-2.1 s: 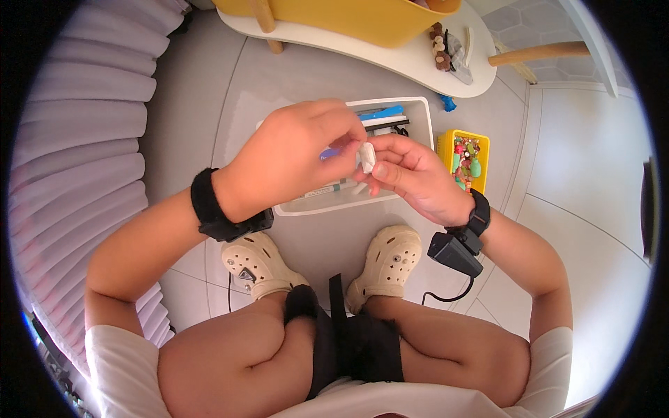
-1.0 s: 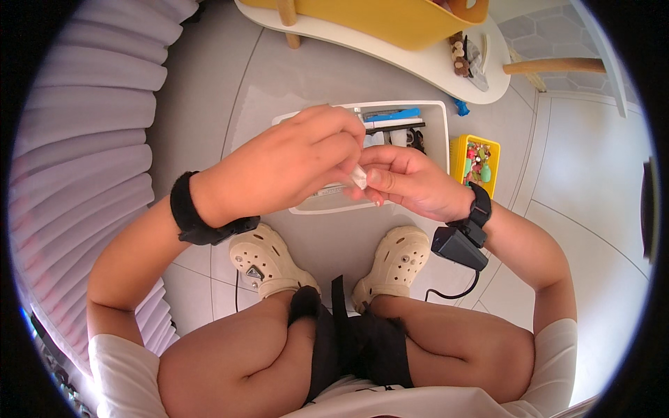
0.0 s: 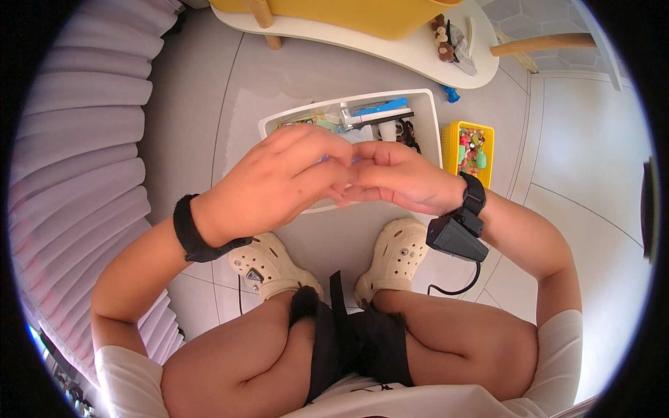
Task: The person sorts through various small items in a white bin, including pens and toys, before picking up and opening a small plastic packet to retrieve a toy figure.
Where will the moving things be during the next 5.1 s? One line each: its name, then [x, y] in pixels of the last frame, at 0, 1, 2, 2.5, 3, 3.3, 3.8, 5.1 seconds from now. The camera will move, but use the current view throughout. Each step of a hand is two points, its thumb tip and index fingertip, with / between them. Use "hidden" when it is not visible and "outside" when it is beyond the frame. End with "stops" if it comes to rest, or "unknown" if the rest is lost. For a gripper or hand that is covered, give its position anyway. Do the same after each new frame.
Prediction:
thin white wrapper: [348, 186] [338, 164] [354, 153] [351, 160] [341, 172] [341, 170] [342, 156] [350, 127]
left hand: [327, 194]/[338, 186] [327, 170]/[325, 169] [342, 155]/[337, 155] [339, 160]/[331, 165] [334, 166]/[327, 179] [333, 159]/[329, 178] [331, 149]/[342, 160] [331, 129]/[348, 135]
right hand: [351, 174]/[326, 164] [350, 154]/[328, 153] [368, 147]/[359, 136] [365, 147]/[360, 139] [363, 160]/[350, 149] [368, 165]/[361, 152] [367, 171]/[367, 155] [370, 148]/[376, 128]

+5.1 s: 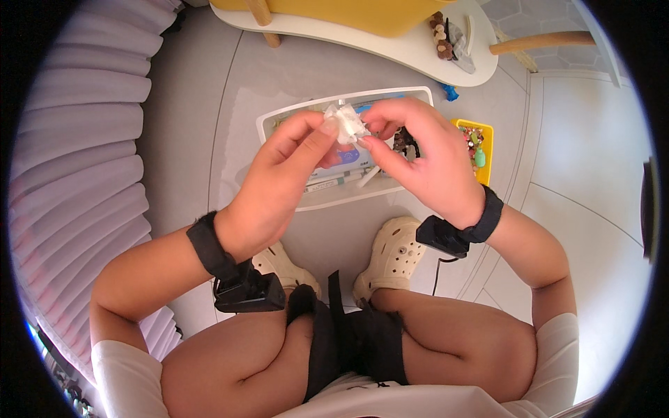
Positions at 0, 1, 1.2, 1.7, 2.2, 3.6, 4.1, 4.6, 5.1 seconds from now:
thin white wrapper: [346, 123] [344, 139] stops
left hand: [326, 126]/[344, 132] [323, 129]/[338, 138] [327, 134]/[342, 146] [326, 131]/[338, 144] [329, 138]/[339, 148] [328, 144]/[339, 153] [327, 145]/[337, 155] [326, 141]/[340, 148] [326, 142]/[342, 150]
right hand: [366, 145]/[372, 125] [368, 145]/[372, 136] [366, 149]/[371, 139] [376, 160]/[361, 150] [379, 162]/[362, 157] [370, 156]/[373, 147] [363, 149]/[366, 139] [364, 139]/[365, 134] [372, 132]/[350, 135]

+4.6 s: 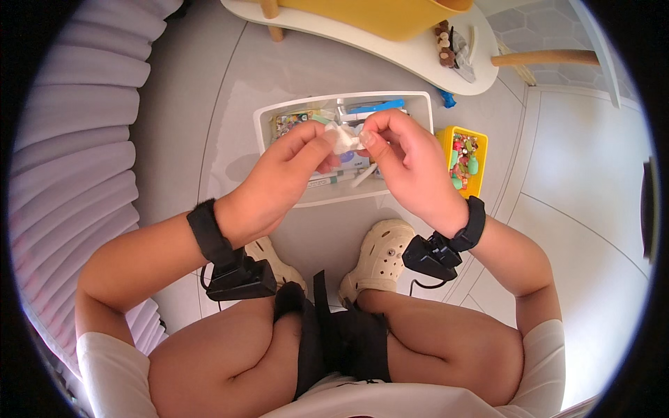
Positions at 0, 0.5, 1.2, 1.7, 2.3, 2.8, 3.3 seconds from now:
left hand: [327, 138]/[341, 146] [328, 138]/[342, 147] [334, 149]/[333, 156] [337, 142]/[337, 149] [330, 140]/[333, 154] [331, 147]/[332, 153] [361, 157]/[349, 126]
right hand: [366, 138]/[367, 134] [374, 132]/[352, 133] [361, 140]/[360, 135] [362, 143]/[364, 140] [377, 137]/[362, 133] [376, 137]/[362, 132] [367, 141]/[357, 139]

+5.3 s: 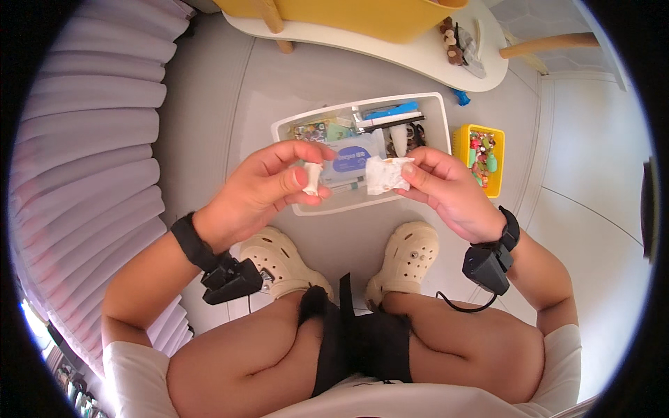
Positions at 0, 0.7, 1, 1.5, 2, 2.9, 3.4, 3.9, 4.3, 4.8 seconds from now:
thin white wrapper: [388, 175] [386, 175] [385, 178] [383, 173] [381, 175] [366, 185] [371, 192] [367, 198] [369, 191] [356, 201]
small white candy piece: [311, 179] [325, 187] [353, 251] hidden hidden hidden hidden hidden hidden hidden
left hand: [305, 170]/[321, 157] [304, 154]/[328, 165] [337, 250]/[349, 209] outside [367, 263]/[369, 261] [355, 193]/[356, 180] [348, 191]/[357, 175] [338, 202]/[357, 194] [347, 206]/[361, 194] [351, 209]/[348, 198]
right hand: [409, 167]/[397, 171] [406, 170]/[397, 171] [407, 170]/[399, 171] [401, 166]/[394, 171] [401, 166]/[391, 169] [384, 196]/[368, 178] [386, 198]/[372, 175] [392, 194]/[380, 196] [376, 205]/[367, 180] [363, 214]/[363, 203]

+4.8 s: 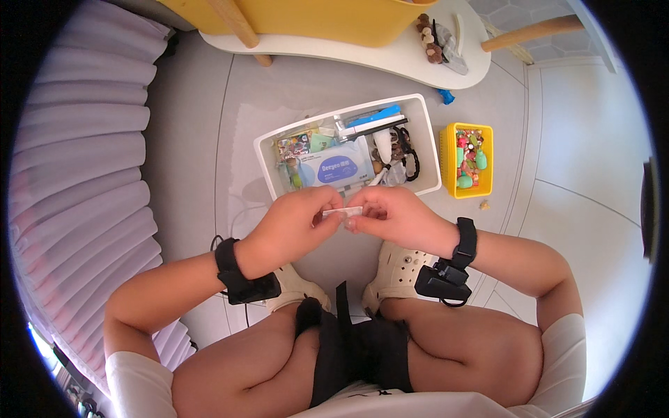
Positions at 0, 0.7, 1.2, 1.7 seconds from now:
left hand: [339, 220]/[335, 209] [340, 214]/[341, 207] [335, 206]/[339, 201] [331, 196]/[331, 191]
right hand: [351, 224]/[351, 213] [355, 220]/[359, 205] [356, 204]/[349, 194] [349, 192]/[345, 193]

